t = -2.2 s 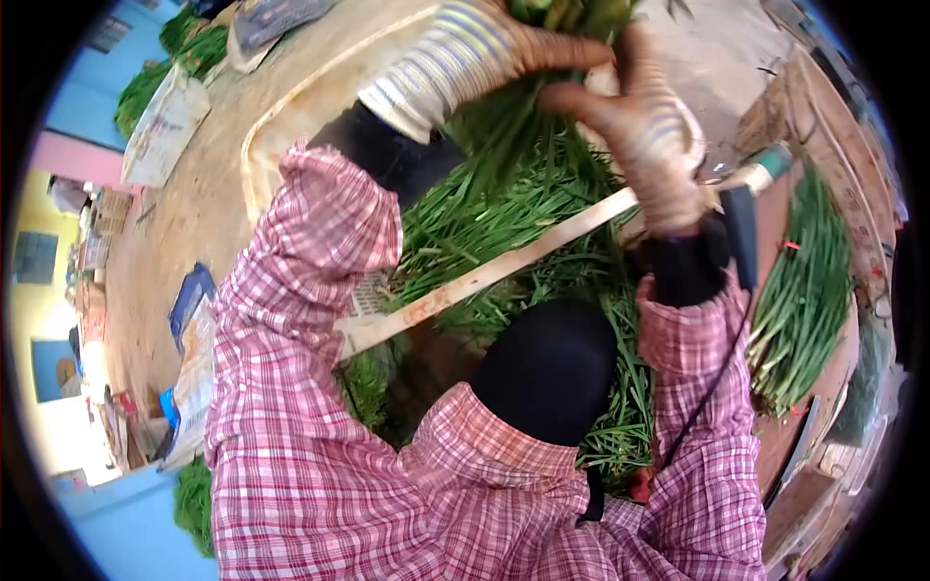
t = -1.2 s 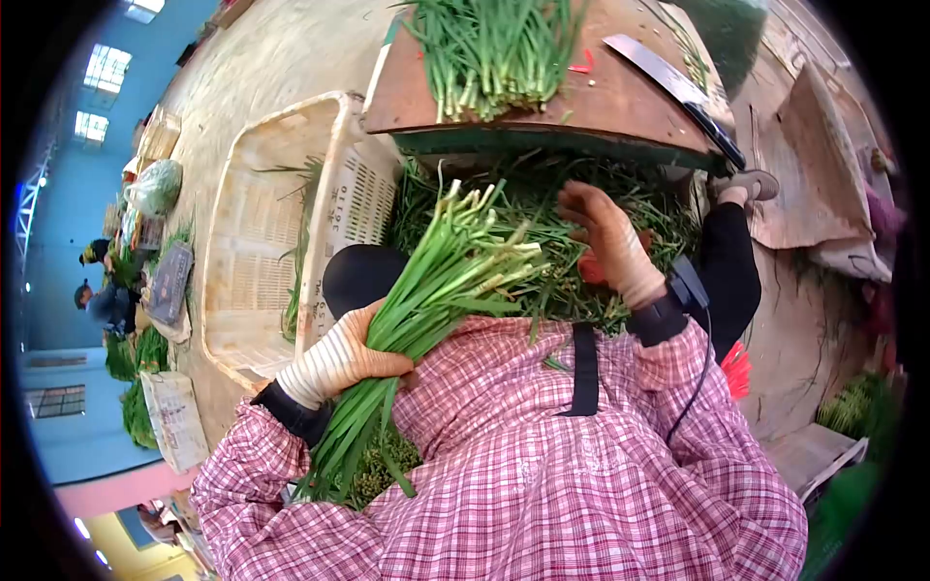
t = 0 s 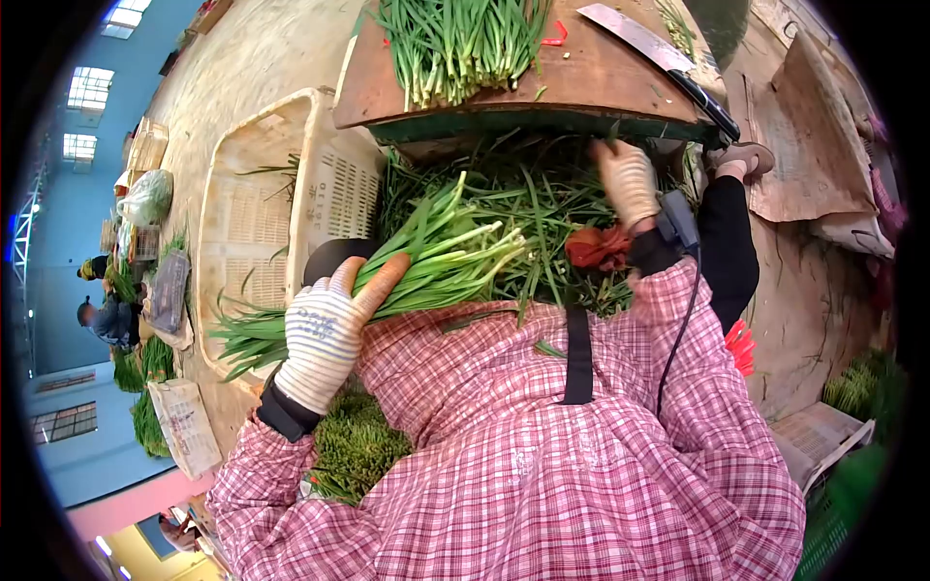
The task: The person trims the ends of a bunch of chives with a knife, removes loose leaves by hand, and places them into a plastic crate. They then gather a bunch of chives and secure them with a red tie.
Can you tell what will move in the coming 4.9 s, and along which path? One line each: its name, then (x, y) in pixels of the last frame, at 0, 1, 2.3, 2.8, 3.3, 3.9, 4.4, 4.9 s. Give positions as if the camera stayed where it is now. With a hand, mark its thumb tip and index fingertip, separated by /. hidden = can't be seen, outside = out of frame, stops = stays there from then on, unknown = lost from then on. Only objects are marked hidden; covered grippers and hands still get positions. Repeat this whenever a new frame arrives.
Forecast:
bunch of green chives: (389, 286) (403, 257) (374, 241) (383, 250) (385, 266) (405, 285) (404, 317) (382, 309)
left hand: (352, 301)/(399, 258) (355, 285)/(404, 226) (339, 272)/(381, 201) (356, 280)/(379, 216) (380, 312)/(379, 233) (417, 328)/(419, 261) (405, 358)/(417, 308) (402, 328)/(403, 294)
right hand: (590, 141)/(593, 151) (520, 199)/(507, 160) (552, 282)/(560, 272) (569, 143)/(585, 153) (574, 174)/(588, 157) (495, 232)/(510, 223) (539, 190)/(542, 191) (506, 239)/(510, 234)

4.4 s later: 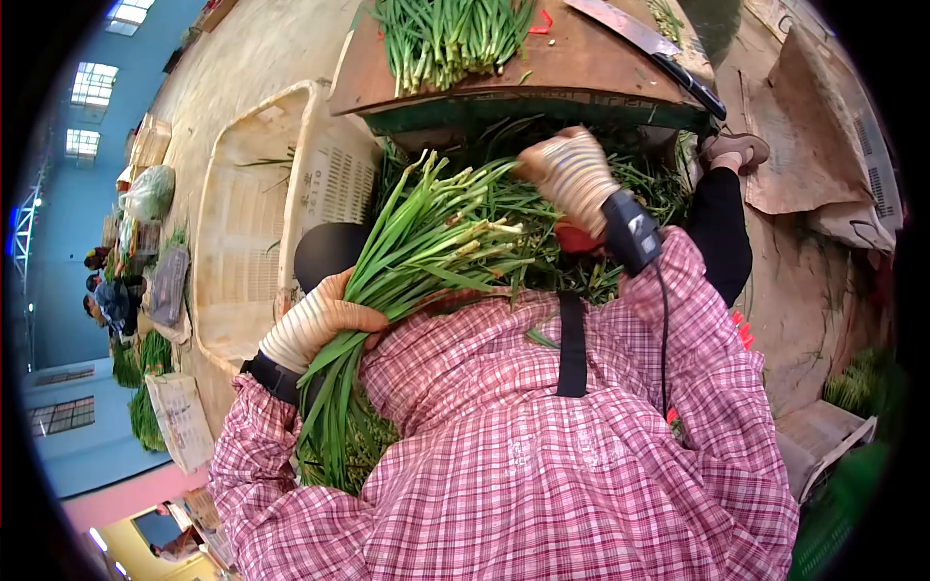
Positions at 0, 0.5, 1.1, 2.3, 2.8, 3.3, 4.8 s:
bunch of green chives: (385, 288) (363, 278) (359, 286) (389, 294) (366, 285) (376, 288) (373, 281)
left hand: (385, 328)/(399, 281) (381, 297)/(385, 265) (379, 310)/(384, 278) (400, 329)/(409, 296) (373, 307)/(383, 275) (389, 318)/(394, 287) (381, 320)/(390, 270)
right hand: (525, 171)/(529, 172) (490, 216)/(495, 212) (529, 137)/(524, 127) (484, 175)/(492, 175) (474, 215)/(482, 198) (470, 210)/(468, 192) (538, 100)/(521, 110)

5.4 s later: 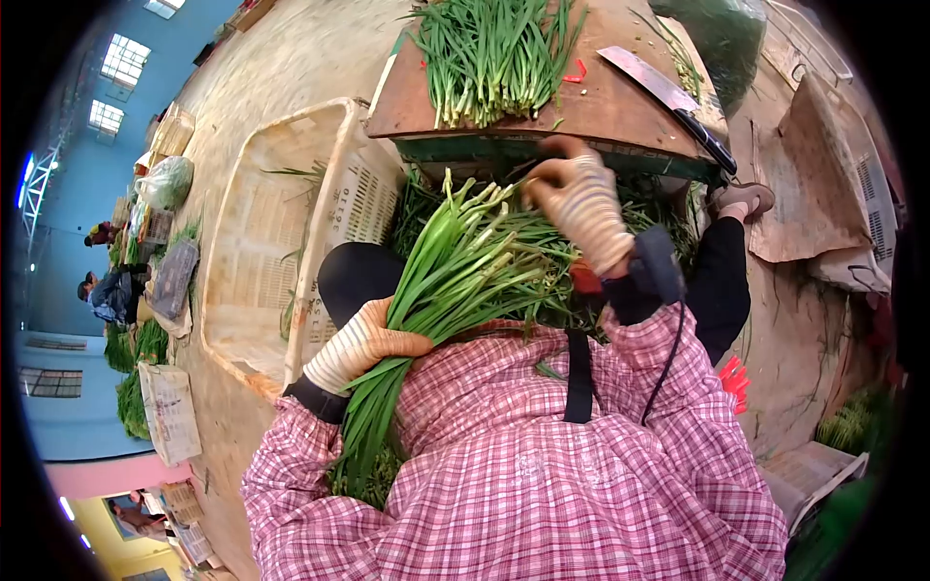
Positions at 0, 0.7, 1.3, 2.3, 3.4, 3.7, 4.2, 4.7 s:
bunch of green chives: (416, 312) (431, 312) (433, 313) (369, 316) (404, 305) (399, 281) (521, 203) (628, 137)
left hand: (428, 346)/(439, 312) (444, 346)/(453, 295) (444, 347)/(453, 298) (374, 354)/(380, 308) (419, 331)/(423, 288) (413, 312)/(419, 275) (532, 255)/(547, 215) (564, 212)/(592, 162)
right hand: (526, 187)/(529, 186) (480, 189)/(480, 192) (498, 188)/(485, 176) (617, 169)/(614, 172) (485, 192)/(479, 203) (525, 240)/(504, 236) (590, 63)/(551, 45) (679, 40)/(660, 23)

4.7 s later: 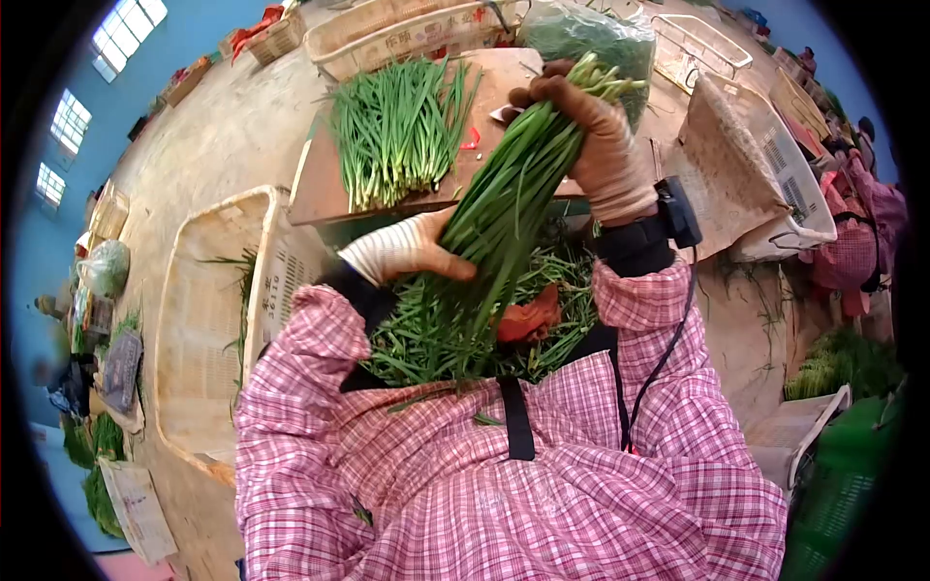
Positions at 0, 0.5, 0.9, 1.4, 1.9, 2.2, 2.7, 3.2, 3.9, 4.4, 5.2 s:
bunch of green chives: (509, 196) (431, 210) (381, 299) (348, 366) (371, 368) (357, 387) (346, 373) (390, 368) (347, 242) (287, 244) (511, 70)
left hand: (465, 274)/(486, 223) (311, 192)/(314, 111) unknown
right hand: (541, 100)/(526, 87) (353, 99)/(375, 92) unknown

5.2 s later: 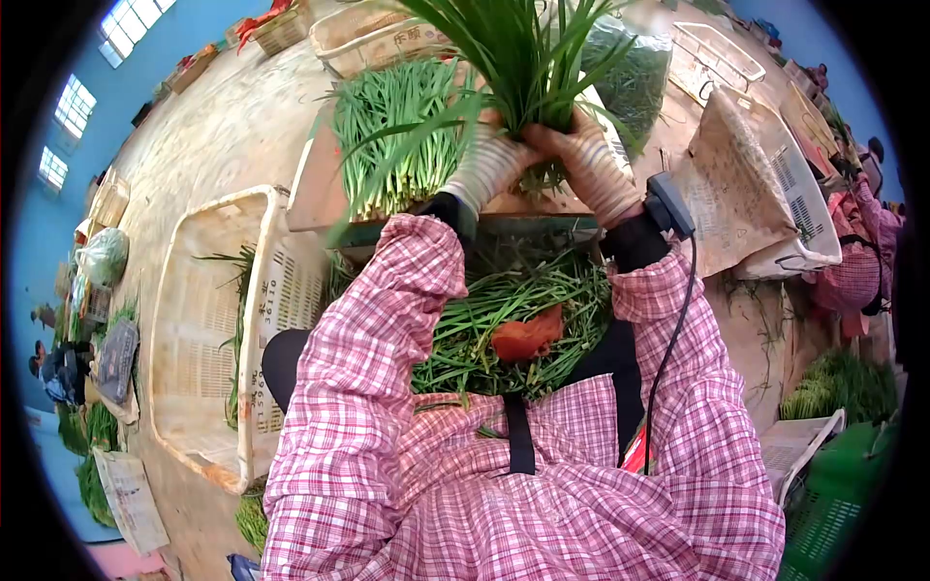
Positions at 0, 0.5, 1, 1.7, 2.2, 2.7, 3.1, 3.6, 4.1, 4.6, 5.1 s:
bunch of green chives: (530, 80) (392, 108) (253, 243) (307, 389) (384, 265) (446, 203) (433, 211) (434, 211) (450, 201) (292, 329) (364, 399)
black-handled knife: (569, 158) (569, 158) hidden hidden (563, 148) (627, 129) (582, 164) (564, 155) (558, 152) (558, 146) (557, 160)
left hand: (513, 90)/(530, 84) (448, 108)/(449, 104) (282, 225)/(291, 190) (255, 342)/(322, 324) (428, 286)/(414, 223) (497, 188)/(507, 164) (497, 192)/(504, 173) (499, 191)/(503, 177) (500, 194)/(505, 175) (317, 370)/(341, 341) (407, 403)/(411, 354)
right hand: (529, 124)/(529, 96) (542, 153)/(562, 104) (406, 226)/(396, 195) (329, 308)/(313, 297) (569, 172)/(582, 155) (625, 159)/(628, 167) (605, 207)/(606, 202) (592, 200)/(598, 193) (576, 198)/(583, 196) (570, 174)/(570, 165) (432, 330)/(429, 315)

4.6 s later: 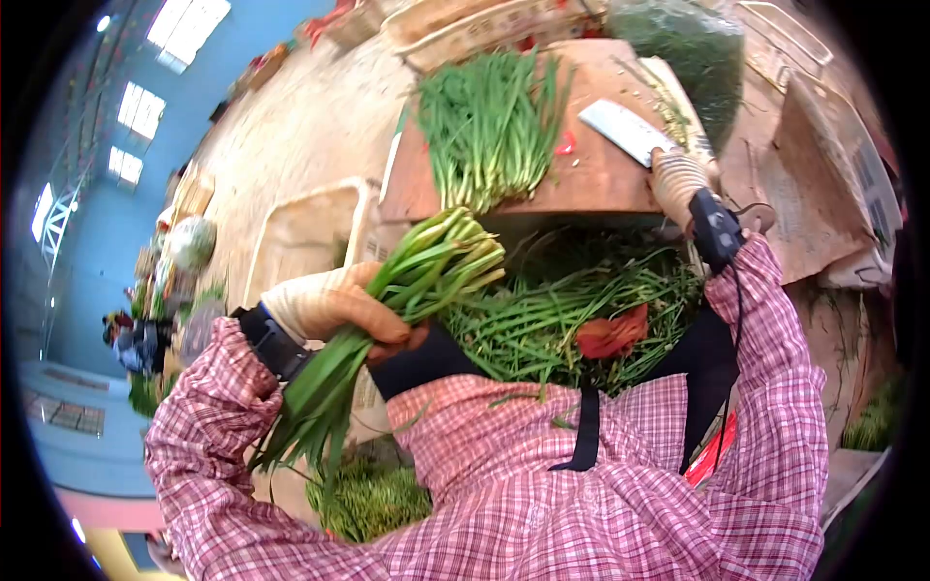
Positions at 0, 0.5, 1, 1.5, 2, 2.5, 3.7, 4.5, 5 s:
bunch of green chives: (381, 305) (444, 379) (424, 391) (431, 383) (409, 386) (409, 389) (423, 384) (419, 382) (394, 388)
left hand: (401, 342)/(426, 319) (485, 385)/(494, 340) (446, 398)/(442, 349) (448, 381)/(438, 328) (420, 396)/(413, 342) (433, 407)/(444, 375) (452, 398)/(459, 369) (438, 389)/(443, 367) (418, 391)/(425, 362)
right hand: (653, 169)/(653, 160) (515, 317)/(514, 303) (633, 239)/(642, 239) (489, 321)/(493, 312) (628, 251)/(625, 232) (551, 280)/(540, 279) (488, 293)/(487, 288) (505, 291)/(508, 298) (555, 165)/(533, 174)

